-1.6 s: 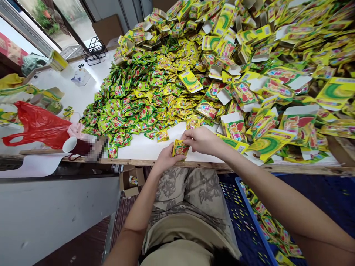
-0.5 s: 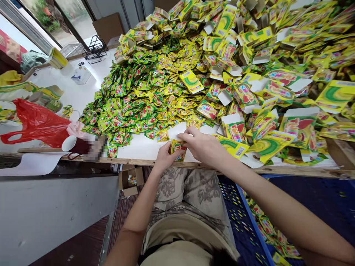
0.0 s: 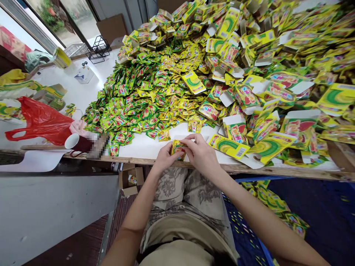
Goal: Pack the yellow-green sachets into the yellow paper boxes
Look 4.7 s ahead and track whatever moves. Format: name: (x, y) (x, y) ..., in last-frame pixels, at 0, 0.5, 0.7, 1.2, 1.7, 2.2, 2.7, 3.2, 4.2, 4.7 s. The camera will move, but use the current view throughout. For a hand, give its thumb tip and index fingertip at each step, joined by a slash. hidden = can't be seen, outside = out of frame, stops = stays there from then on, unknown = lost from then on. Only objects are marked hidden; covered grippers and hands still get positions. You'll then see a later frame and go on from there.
left hand: (183, 152)/(180, 148) (180, 149)/(178, 150) (181, 149)/(178, 149) (180, 149)/(178, 149) (180, 150)/(178, 150) (177, 144)/(181, 143) (176, 147)/(176, 143) (174, 150)/(173, 146) (172, 150)/(173, 149) (178, 144)/(172, 138)
right hand: (186, 147)/(181, 142) (183, 149)/(178, 145) (184, 150)/(175, 145) (182, 150)/(172, 145) (182, 152)/(174, 147) (188, 149)/(186, 140) (179, 145)/(181, 142) (180, 150)/(179, 147) (184, 151)/(179, 149) (178, 150)/(179, 137)

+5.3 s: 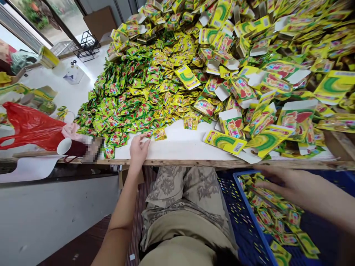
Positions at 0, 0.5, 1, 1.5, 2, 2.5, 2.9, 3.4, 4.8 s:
yellow paper box: (225, 143) (210, 148) (206, 151) (206, 151) (206, 151) (206, 151) (206, 151) (201, 147) (175, 148)
bunch of yellow-green sachets: (159, 134) (161, 142) (156, 142) (150, 140) (167, 148) (170, 150) (202, 131) (219, 139) (197, 141)
left hand: (151, 139)/(149, 135) (163, 144)/(161, 139) (159, 139)/(153, 140) (154, 137)/(149, 137) (165, 145)/(166, 141) (175, 154)/(174, 145) (183, 152)/(177, 137) (192, 149)/(196, 144) (174, 140)/(174, 137)
right hand: (250, 180)/(246, 169) (208, 143)/(204, 137) (173, 129)/(170, 127) (167, 123)/(167, 124) (171, 140)/(173, 140) (169, 148)/(165, 135) (196, 134)/(197, 132) (218, 136)/(216, 134) (197, 138)/(197, 136)

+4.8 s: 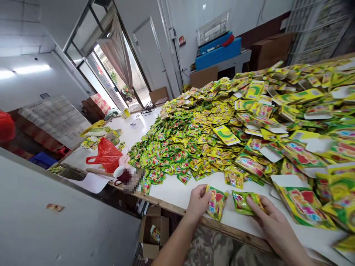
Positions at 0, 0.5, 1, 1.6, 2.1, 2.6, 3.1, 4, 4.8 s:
yellow paper box: (215, 202) (222, 206) (220, 204) (220, 200) (217, 200) (221, 201) (219, 201) stops
bunch of yellow-green sachets: (246, 202) (239, 191) (237, 186) (237, 183) (260, 190) (234, 190) (224, 188) (258, 194) (230, 190)
left hand: (215, 193)/(215, 189) (216, 196)/(220, 196) (213, 195)/(217, 195) (214, 195)/(215, 193) (213, 192)/(213, 191) (215, 196)/(216, 194) stops
right hand: (245, 199)/(246, 197) (231, 192)/(239, 190) (229, 189)/(235, 184) (233, 198)/(242, 192) (251, 175)/(259, 178) (233, 192)/(237, 195) (224, 193)/(227, 190) (263, 200)/(260, 182) (237, 194)/(227, 180)

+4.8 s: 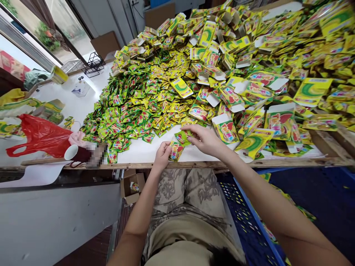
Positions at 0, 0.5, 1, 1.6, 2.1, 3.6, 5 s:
bunch of yellow-green sachets: (184, 137) (184, 140) (185, 141) (178, 143) (176, 143) (174, 143) (174, 145)
right hand: (189, 138)/(181, 130) (190, 138)/(183, 138) (194, 140)/(189, 141) (182, 140)/(182, 142) (179, 137)/(177, 140) (178, 140)/(175, 142) (180, 143)/(175, 149)

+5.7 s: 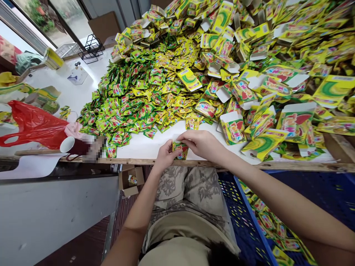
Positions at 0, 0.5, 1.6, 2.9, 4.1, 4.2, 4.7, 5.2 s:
yellow paper box: (180, 151) (179, 151) (180, 150) (180, 150) (183, 147) (184, 146) (185, 145) hidden
left hand: (183, 150)/(180, 145) (184, 151)/(180, 145) (183, 146)/(183, 141) (180, 140)/(177, 140) (189, 153)/(180, 143) (190, 152)/(183, 141) (191, 154)/(185, 144) (162, 141)/(160, 135)
right hand: (184, 141)/(178, 142) (184, 144)/(177, 143) (188, 142)/(189, 143) (182, 141)/(184, 140) (186, 141)/(188, 138) (188, 141)/(190, 137) (189, 138)/(192, 136) unknown

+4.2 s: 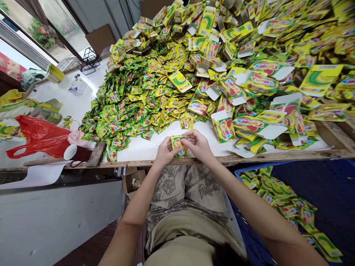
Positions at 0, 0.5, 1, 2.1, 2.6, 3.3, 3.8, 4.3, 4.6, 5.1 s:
yellow paper box: (198, 108) (198, 108) (198, 108) (198, 108) (198, 108) (186, 123) (186, 136) (177, 136) (176, 141) (176, 137)
bunch of yellow sachets: (187, 123) (187, 123) (187, 123) (192, 139) (209, 126) (197, 135) (196, 139) (188, 114) (183, 121) (186, 124)
left hand: (185, 151)/(178, 141) (186, 153)/(181, 143) (159, 143)/(157, 137) (167, 144)/(160, 140) (180, 127)/(178, 120) (191, 130)/(184, 121) (180, 134)/(182, 136) (173, 139)/(175, 134) (175, 138)/(174, 129) (182, 140)/(181, 136)

